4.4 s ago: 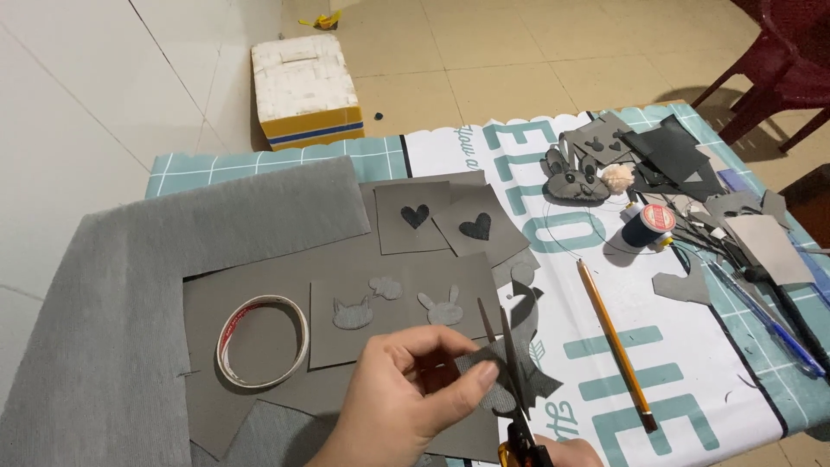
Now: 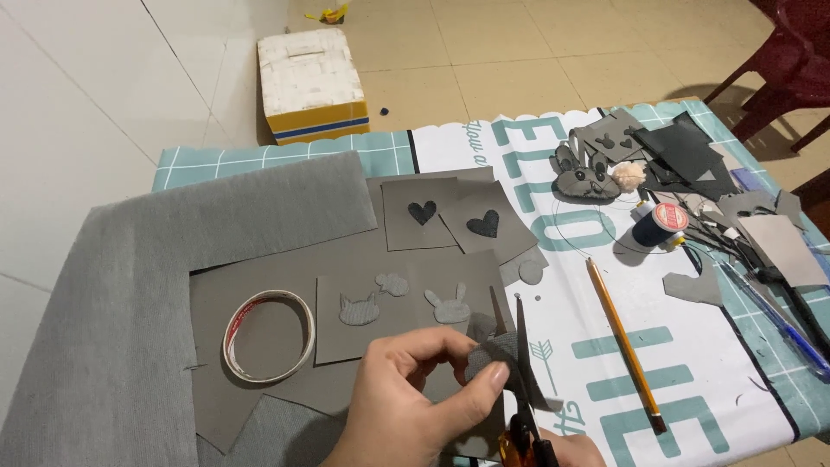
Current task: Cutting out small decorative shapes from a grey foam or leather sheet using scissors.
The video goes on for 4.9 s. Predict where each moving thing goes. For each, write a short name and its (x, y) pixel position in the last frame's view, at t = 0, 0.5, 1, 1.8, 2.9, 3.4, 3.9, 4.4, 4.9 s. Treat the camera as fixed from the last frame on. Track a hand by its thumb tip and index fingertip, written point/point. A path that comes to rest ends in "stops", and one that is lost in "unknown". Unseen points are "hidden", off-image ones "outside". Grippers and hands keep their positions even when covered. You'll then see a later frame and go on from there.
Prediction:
small grey lobed cutout: (495, 358) (486, 359) (480, 350) (498, 367) (502, 372) (509, 380) (489, 367) (485, 369) (492, 359)
grey scrap sheet with cut holes: (525, 379) (489, 325) (499, 327) (482, 324) (511, 354) (508, 359) (480, 329) (476, 329) (515, 324)
left hand: (500, 369)/(487, 382) (497, 369)/(485, 379) (488, 365)/(478, 377) (493, 369)/(483, 368) (497, 368)/(482, 376) (505, 375)/(494, 381) (492, 359)/(483, 363) (495, 364)/(487, 371) (502, 371)/(488, 381)

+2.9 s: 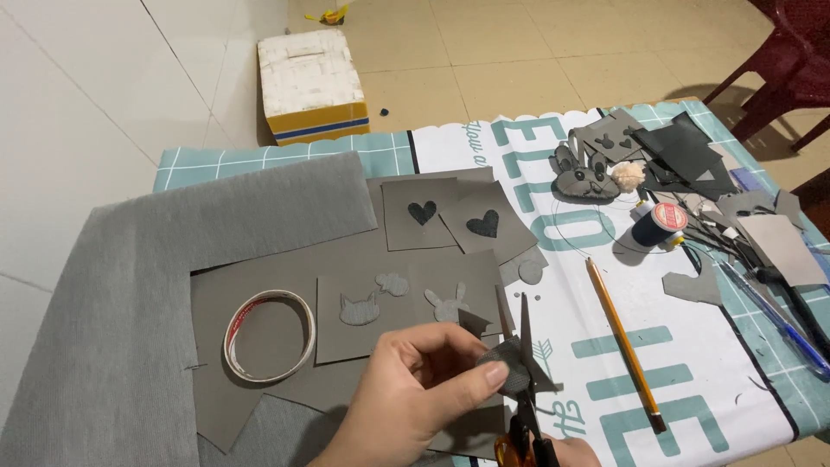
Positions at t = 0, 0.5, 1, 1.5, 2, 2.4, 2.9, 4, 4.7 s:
small grey lobed cutout: (507, 371) (514, 378) (495, 366) (490, 368) (497, 358) (492, 350) (497, 352) (497, 349) (494, 365)
grey scrap sheet with cut holes: (516, 353) (513, 358) (485, 328) (481, 328) (520, 323) (522, 322) (539, 330) (546, 349) (540, 357)

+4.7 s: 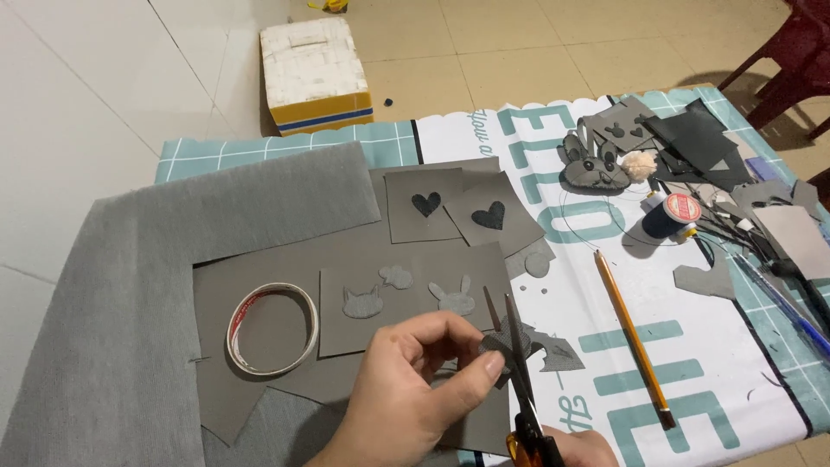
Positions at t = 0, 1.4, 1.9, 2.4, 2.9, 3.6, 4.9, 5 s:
small grey lobed cutout: (497, 355) (499, 379) (515, 375) (516, 373) (504, 376) (503, 375) (490, 367) (493, 369)
grey scrap sheet with cut holes: (545, 348) (528, 337) (524, 343) (509, 334) (500, 334) (505, 328) (458, 311) (417, 316)
right hand: outside/(514, 456) (499, 461)/(503, 465) (501, 450)/(496, 451) (513, 460)/(504, 440) outside/(508, 443) (520, 466)/(507, 446) unknown

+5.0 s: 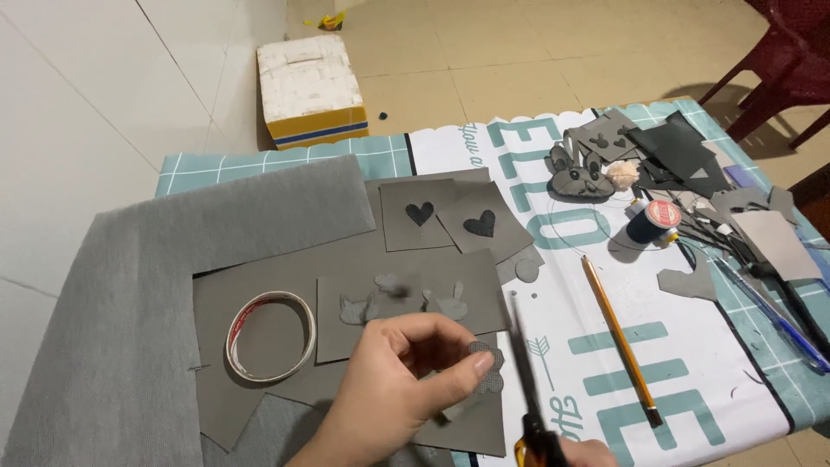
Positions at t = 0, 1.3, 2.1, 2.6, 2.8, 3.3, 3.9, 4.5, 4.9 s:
orange-handled scissors: (533, 420) (595, 361) (586, 360) stops
small grey lobed cutout: (486, 367) (540, 365) (543, 397) (529, 349) (539, 318) (481, 261) (473, 267) (485, 269) (485, 269)
grey scrap sheet with cut holes: (412, 304) (412, 304) (412, 304) (434, 365) (443, 375) (438, 375) (442, 383) (461, 412) (541, 430)
left hand: (490, 359)/(478, 364) (527, 388)/(542, 358) (533, 392)/(543, 390) (447, 359)/(463, 330) (432, 378)/(446, 356) (440, 383)/(441, 361) (438, 380)/(441, 362) (465, 408)/(444, 401) (530, 438)/(511, 436)
right hand: (553, 450)/(537, 440) (610, 419)/(636, 386) (551, 390)/(532, 372) (550, 347)/(543, 346) (543, 318)/(543, 319) (497, 255)/(496, 267) (479, 273)/(477, 269) (527, 313)/(513, 297) (547, 427)/(548, 427)

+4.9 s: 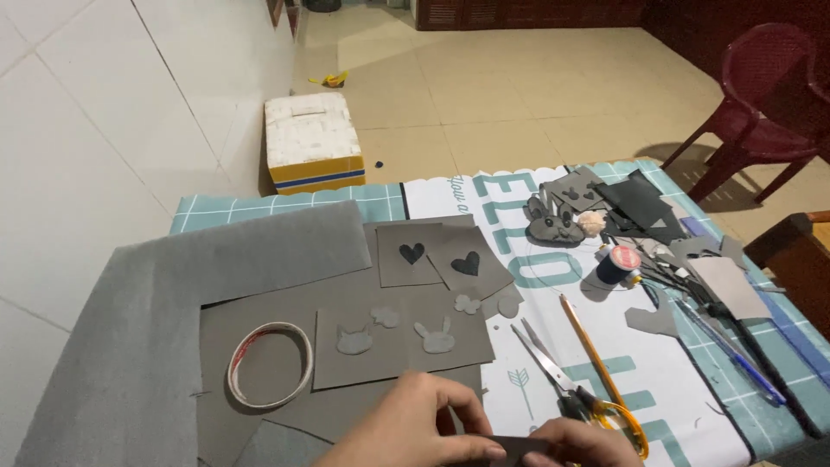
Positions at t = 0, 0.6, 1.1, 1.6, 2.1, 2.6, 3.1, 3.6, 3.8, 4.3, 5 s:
grey scrap sheet with cut holes: (516, 450) (610, 348) (640, 353) stops
small grey round cutout: (508, 306) (508, 306) (508, 306) (523, 295) (511, 270) (477, 291) (471, 293) (471, 293) (471, 293) (469, 298) (467, 304)
left hand: (503, 450)/(486, 450) (470, 417)/(459, 425) (471, 316)/(469, 298) (475, 310)/(464, 301) (469, 276)/(475, 276) (460, 330)/(467, 299) (458, 335)/(459, 299) (464, 330)/(462, 307) (455, 321)/(455, 300) (432, 312)/(433, 317) (451, 322)/(449, 313)
right hand: (525, 455)/(526, 455) (634, 327)/(650, 307) (516, 314)/(522, 297) (532, 297)/(531, 297) (516, 274)/(511, 269) (480, 295)/(483, 298) (503, 325)/(500, 325) (507, 327)/(501, 326) (506, 326)/(500, 325) (468, 324)/(470, 319) (472, 317)/(464, 301)

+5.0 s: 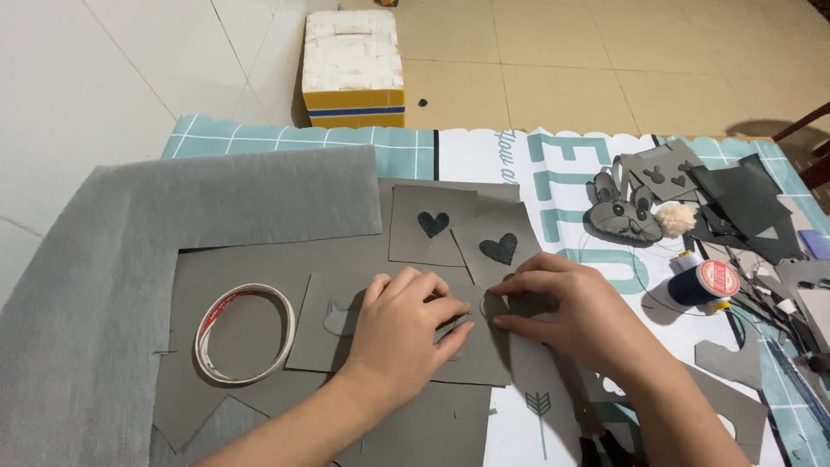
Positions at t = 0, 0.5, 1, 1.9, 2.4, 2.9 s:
left hand: (469, 323)/(468, 311) (461, 308)/(455, 331) (477, 318)/(470, 328) (482, 324)/(476, 331) (486, 321)/(477, 322) (480, 327)/(473, 323)
right hand: (497, 322)/(490, 298) (497, 323)/(492, 301) (499, 319)/(493, 298) (498, 319)/(494, 296) (497, 314)/(496, 296) (536, 267)/(530, 266)

